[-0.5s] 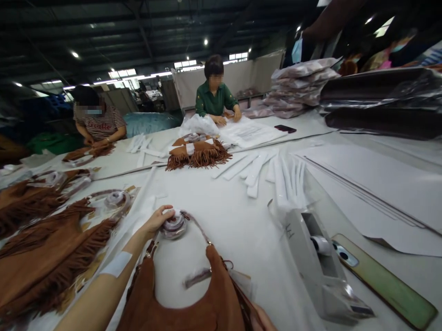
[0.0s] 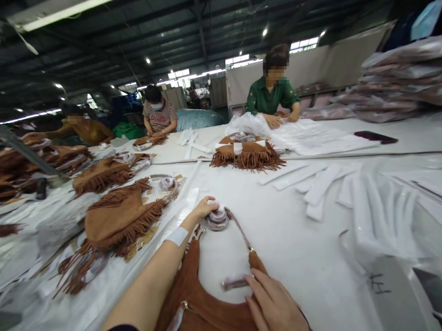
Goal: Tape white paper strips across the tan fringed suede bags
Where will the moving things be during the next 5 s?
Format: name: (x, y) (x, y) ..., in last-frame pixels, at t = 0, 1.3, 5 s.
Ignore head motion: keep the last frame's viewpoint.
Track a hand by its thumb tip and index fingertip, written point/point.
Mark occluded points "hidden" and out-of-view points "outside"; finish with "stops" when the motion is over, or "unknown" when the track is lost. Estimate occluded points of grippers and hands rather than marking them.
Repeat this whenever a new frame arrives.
tan fringed suede bag: (211, 314) (232, 296) (243, 263)
left hand: (215, 198)/(216, 201) outside outside
right hand: (252, 297)/(244, 276) outside unknown

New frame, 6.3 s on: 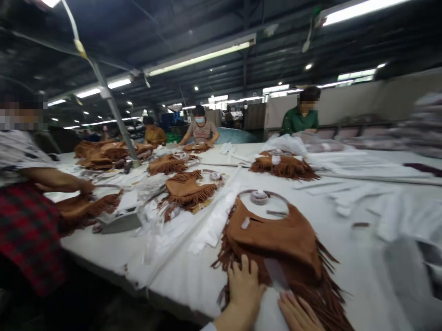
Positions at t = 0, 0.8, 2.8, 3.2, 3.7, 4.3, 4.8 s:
tan fringed suede bag: (273, 241) (265, 244) (277, 277) (270, 272) (266, 273) (265, 262) (265, 260)
thin translucent paper strip: (280, 285) (271, 292) hidden (290, 328) (289, 324) (282, 321) (282, 321)
left hand: (261, 287)/(254, 264) (253, 271)/(253, 269) (263, 221)/(262, 221) (262, 221)/(261, 221) (262, 218)/(262, 217) (288, 301)/(284, 278) (239, 285)/(254, 291)

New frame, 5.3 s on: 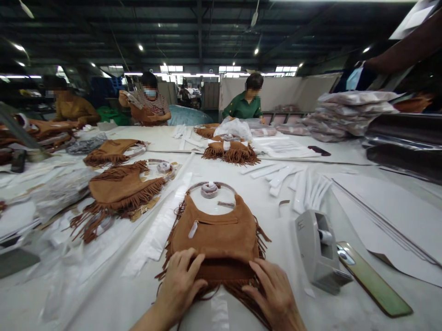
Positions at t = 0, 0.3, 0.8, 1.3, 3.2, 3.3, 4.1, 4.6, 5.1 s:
left hand: (196, 278)/(203, 259) (208, 260)/(215, 245) (215, 240)/(212, 245) (216, 238)/(210, 244) unknown
right hand: (251, 283)/(251, 265) (237, 254)/(237, 248) (236, 238)/(237, 249) (214, 273)/(219, 241) (231, 276)/(233, 272) (237, 284)/(235, 269) (265, 293)/(263, 274) (275, 254)/(276, 271) (254, 238)/(254, 253)

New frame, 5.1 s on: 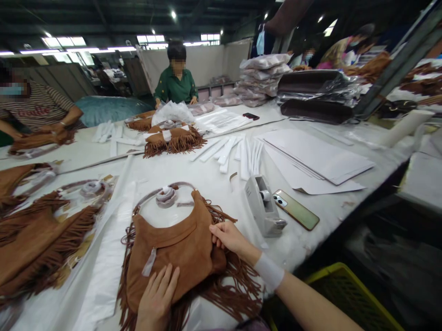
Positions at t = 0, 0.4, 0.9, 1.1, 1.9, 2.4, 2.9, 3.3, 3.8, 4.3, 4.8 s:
tan fringed suede bag: (174, 257) (173, 259) (175, 256) (174, 256) (181, 258) (176, 259) (176, 253) (174, 251) (170, 254) (176, 257) (183, 259)
left hand: (162, 291)/(178, 270) (211, 250)/(204, 255) (207, 244)/(201, 253) (207, 243)/(201, 253) (197, 259)/(207, 247) (173, 245)/(187, 238) (165, 298)/(162, 283) (161, 306)/(154, 285) (166, 323)/(163, 280) (164, 259)/(169, 261) (177, 268)/(178, 262)
right hand: (209, 226)/(213, 240) (212, 231)/(216, 243) (211, 248)/(219, 259) (212, 249)/(218, 254) (218, 245)/(217, 250) (215, 264)/(209, 263) (215, 262)/(207, 264) (208, 257)/(203, 258) (205, 278)/(193, 266) (172, 281)/(177, 282) (181, 275)/(174, 282)

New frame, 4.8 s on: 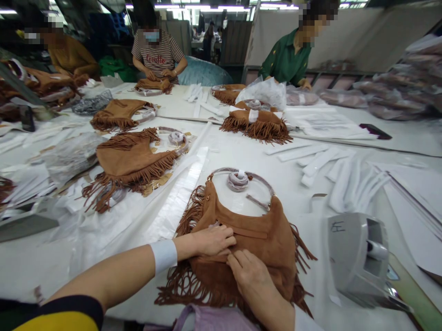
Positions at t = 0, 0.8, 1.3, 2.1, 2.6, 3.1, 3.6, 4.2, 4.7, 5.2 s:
tan fringed suede bag: (240, 250) (240, 248) (239, 238) (239, 238) (238, 241) (241, 243) (242, 245) (237, 246) stops
left hand: (230, 252)/(231, 247) (232, 231)/(232, 230) (231, 222)/(231, 222) (236, 247)/(232, 225) (204, 257)/(209, 263) (207, 259)/(221, 258) (213, 258)/(218, 254) (210, 241)/(203, 241) (219, 236)/(208, 236) (236, 263)/(229, 246)
right hand: (237, 263)/(228, 264) (215, 279)/(223, 259) (206, 277)/(215, 256) (254, 264)/(247, 266) (276, 278)/(270, 279) (276, 279)/(260, 268) (257, 267)/(258, 271) (259, 259)/(262, 262) (255, 248)/(260, 254) (255, 249)/(262, 258)

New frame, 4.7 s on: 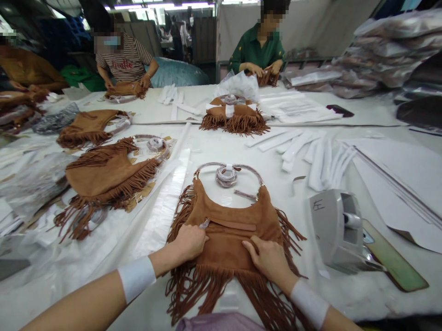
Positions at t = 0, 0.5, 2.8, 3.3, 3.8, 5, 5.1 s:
tan fringed suede bag: (227, 242) (229, 241) (232, 218) (227, 234) (229, 235) (229, 241) (229, 240)
long white paper strip: hidden hidden (308, 131) (225, 210) (225, 233) (231, 241) (231, 240)
left hand: (209, 236)/(199, 238) (229, 259)/(221, 244) (220, 234)/(228, 226) (231, 268)/(240, 243) (231, 261)/(233, 253) (228, 245)/(225, 245) (228, 244)/(225, 245)
right hand: (246, 241)/(252, 245) (245, 242)/(254, 249) (302, 149)/(310, 146) (254, 219)/(252, 210) (251, 232)/(245, 229) (252, 242)/(252, 243) (243, 250)/(243, 239)

